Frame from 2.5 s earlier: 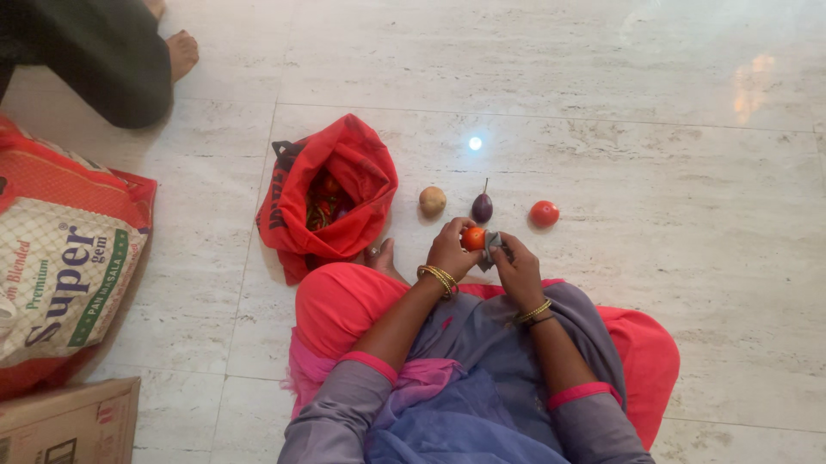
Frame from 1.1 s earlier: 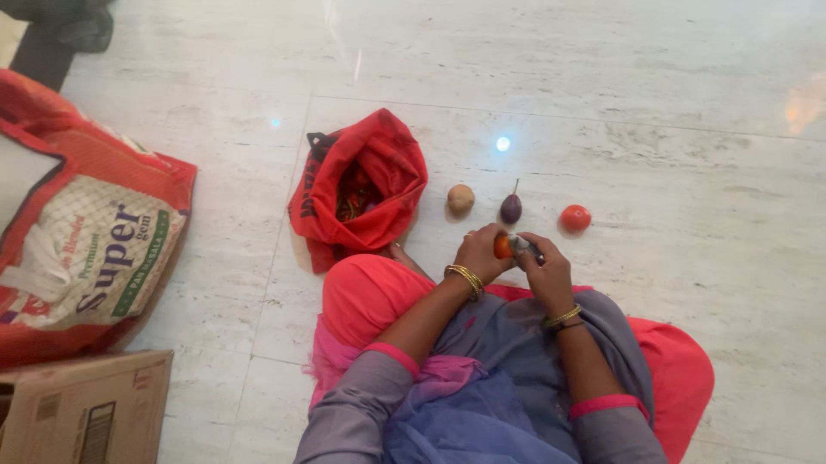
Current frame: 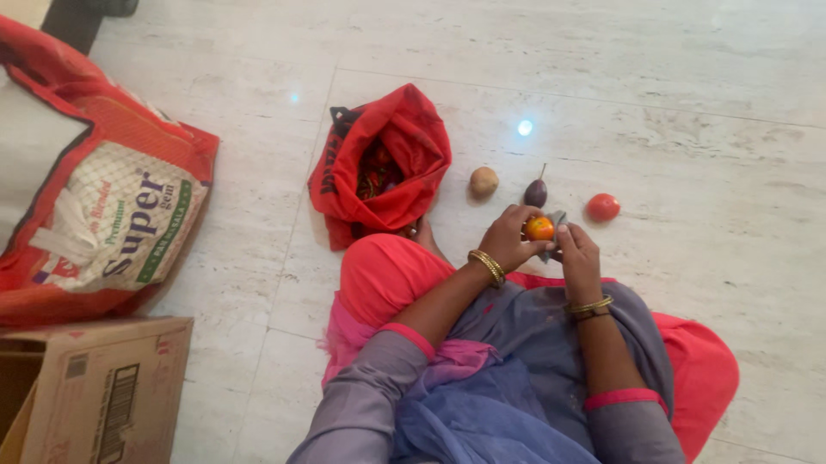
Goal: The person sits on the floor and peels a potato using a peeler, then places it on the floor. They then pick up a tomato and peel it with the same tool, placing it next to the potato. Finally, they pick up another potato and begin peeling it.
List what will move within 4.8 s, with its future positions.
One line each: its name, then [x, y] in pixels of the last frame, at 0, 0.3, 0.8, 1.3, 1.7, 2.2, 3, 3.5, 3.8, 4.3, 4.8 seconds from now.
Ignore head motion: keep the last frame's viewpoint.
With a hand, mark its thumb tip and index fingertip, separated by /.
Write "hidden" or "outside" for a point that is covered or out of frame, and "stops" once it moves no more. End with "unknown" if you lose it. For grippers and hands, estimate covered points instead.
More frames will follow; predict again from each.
orange-red tomato: [539, 229] [524, 223] [521, 216] [533, 222] [525, 217] [527, 218] [539, 223] [533, 219] [538, 231] [530, 222] [521, 221]
small grey cloth: [556, 232] [541, 229] [540, 228] [551, 223] [542, 229] [543, 230] [556, 227] [550, 230] [555, 229] [549, 227] [541, 234]
left hand: [549, 245]/[539, 214] [539, 226]/[523, 218] [534, 212]/[521, 211] [541, 228]/[532, 210] [535, 225]/[525, 205] [535, 223]/[525, 204] [543, 232]/[538, 207] [533, 219]/[527, 209] [541, 231]/[543, 213] [534, 221]/[532, 214] [525, 217]/[514, 212]
right hand: [564, 227]/[552, 224] [548, 229]/[548, 217] [546, 228]/[545, 214] [559, 223]/[550, 212] [546, 230]/[549, 215] [545, 230]/[548, 216] [565, 221]/[560, 214] [558, 224]/[556, 215] [563, 221]/[555, 214] [555, 226]/[549, 216] [548, 236]/[544, 221]

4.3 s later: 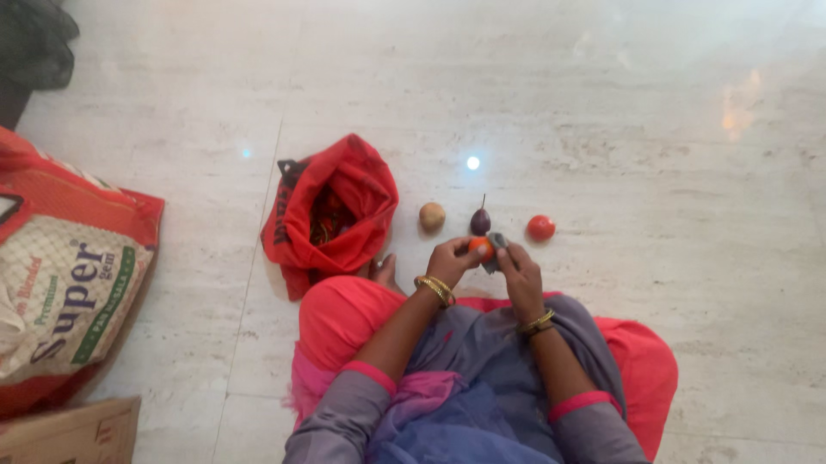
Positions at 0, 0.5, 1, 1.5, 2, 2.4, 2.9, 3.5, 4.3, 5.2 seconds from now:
orange-red tomato: [480, 247] [472, 248] [443, 164] [491, 254] [493, 258] [479, 243] [488, 244] [482, 244] [480, 247] [472, 250]
small grey cloth: [496, 250] [490, 258] [536, 218] [505, 247] [504, 250] [495, 251] [504, 254] [499, 251] stops
left hand: [482, 247]/[481, 240] [474, 244]/[465, 241] [433, 164]/[435, 157] [496, 257]/[489, 241] [489, 250]/[485, 247] [484, 243]/[476, 233] [484, 240]/[480, 239] [487, 252]/[475, 233] [482, 247]/[475, 237] [477, 243]/[472, 237]
right hand: [501, 249]/[495, 240] [496, 259]/[490, 246] [545, 220]/[539, 205] [513, 245]/[503, 236] [510, 246]/[500, 237] [500, 250]/[496, 236] [513, 251]/[507, 240] [505, 245]/[498, 235] [501, 247]/[496, 240] [492, 251]/[495, 240]

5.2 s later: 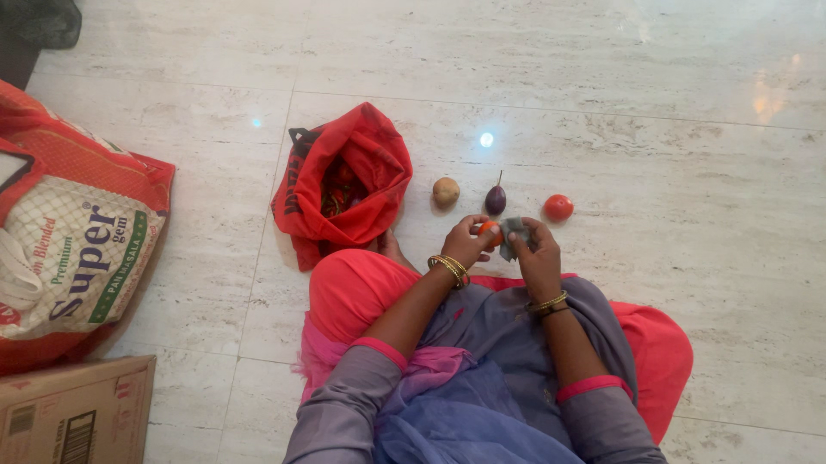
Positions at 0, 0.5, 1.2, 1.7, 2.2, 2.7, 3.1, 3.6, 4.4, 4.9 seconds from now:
left hand: [496, 227]/[490, 221] [500, 237]/[493, 220] [493, 221]/[487, 220] [490, 222]/[486, 221] [499, 236]/[489, 222] [507, 244]/[497, 225] [509, 231]/[501, 216] [503, 227]/[494, 215] [512, 241]/[494, 216] [513, 242]/[505, 225]

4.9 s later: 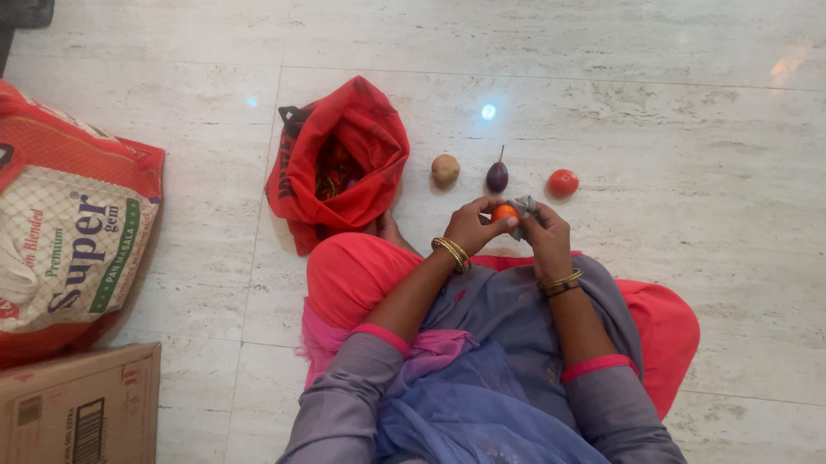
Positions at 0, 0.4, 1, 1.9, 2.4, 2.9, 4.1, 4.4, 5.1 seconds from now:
orange-red tomato: [505, 217] [500, 211] [505, 219] [493, 210] [491, 205] [497, 211] [500, 211] [495, 213] [568, 229]
small grey cloth: [521, 214] [520, 215] [524, 214] [514, 223] [512, 223] [516, 221] [520, 219] [515, 220] [590, 230]
left hand: [513, 222]/[505, 203] [511, 218]/[498, 197] [513, 222]/[502, 198] [506, 220]/[494, 196] [501, 213]/[488, 193] [510, 223]/[500, 196] [512, 219]/[496, 191] [503, 221]/[492, 197] [576, 242]/[559, 210]
right hand: [524, 212]/[519, 201] [523, 212]/[518, 200] [523, 211]/[519, 201] [518, 218]/[513, 208] [517, 217]/[512, 210] [522, 218]/[515, 208] [525, 214]/[519, 205] [517, 216]/[512, 207] [589, 229]/[583, 216]

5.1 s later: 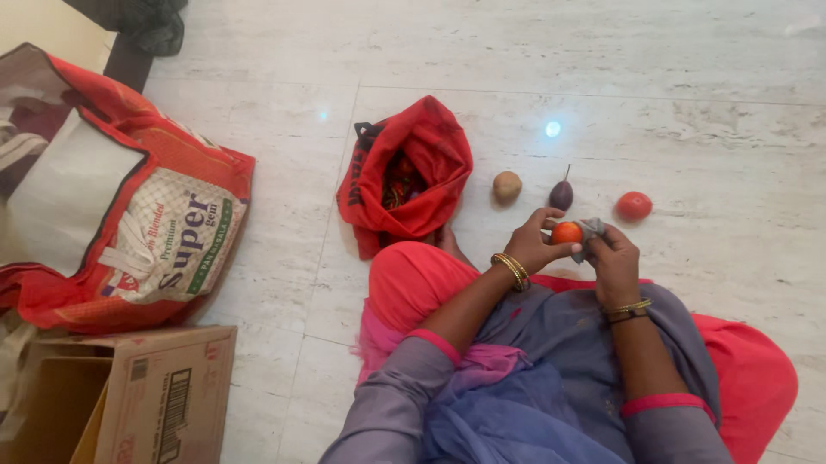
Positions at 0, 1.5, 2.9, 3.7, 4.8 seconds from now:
orange-red tomato: [567, 235] [500, 219] [485, 215] [490, 226] [492, 219]
small grey cloth: [589, 236] [521, 223] [506, 222] [510, 231] [515, 224]
left hand: [575, 249]/[557, 216] [508, 227]/[498, 199] [498, 219]/[482, 207] [508, 238]/[490, 215] [504, 229]/[487, 203]
right hand: [587, 235]/[581, 222] [522, 217]/[517, 208] [509, 220]/[501, 208] [513, 226]/[504, 223] [516, 231]/[515, 216]

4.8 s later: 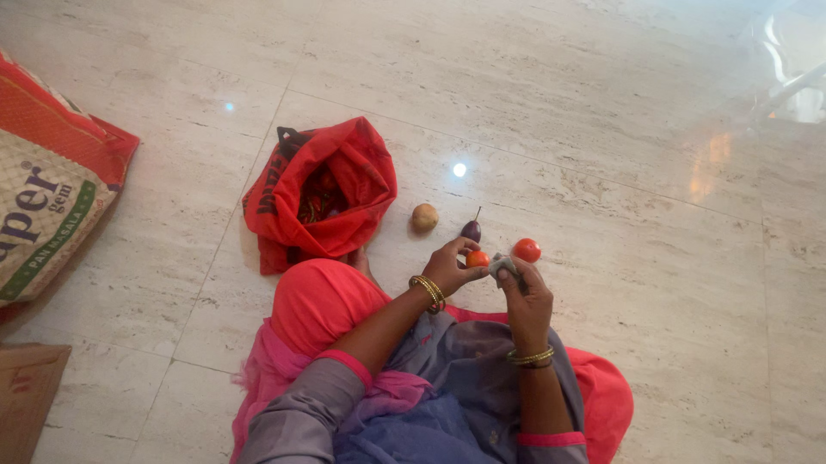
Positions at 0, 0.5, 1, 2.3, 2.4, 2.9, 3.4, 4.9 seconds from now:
small grey cloth: [502, 267] [500, 262] [503, 265] [494, 264] [493, 265] [488, 268] [488, 266] [483, 258]
right hand: [502, 272]/[503, 260] [502, 259]/[495, 255] [509, 262]/[501, 253] [501, 258]/[487, 257] [500, 258]/[485, 258] [492, 262]/[485, 263] [488, 265]/[489, 257] [485, 260]/[483, 260]

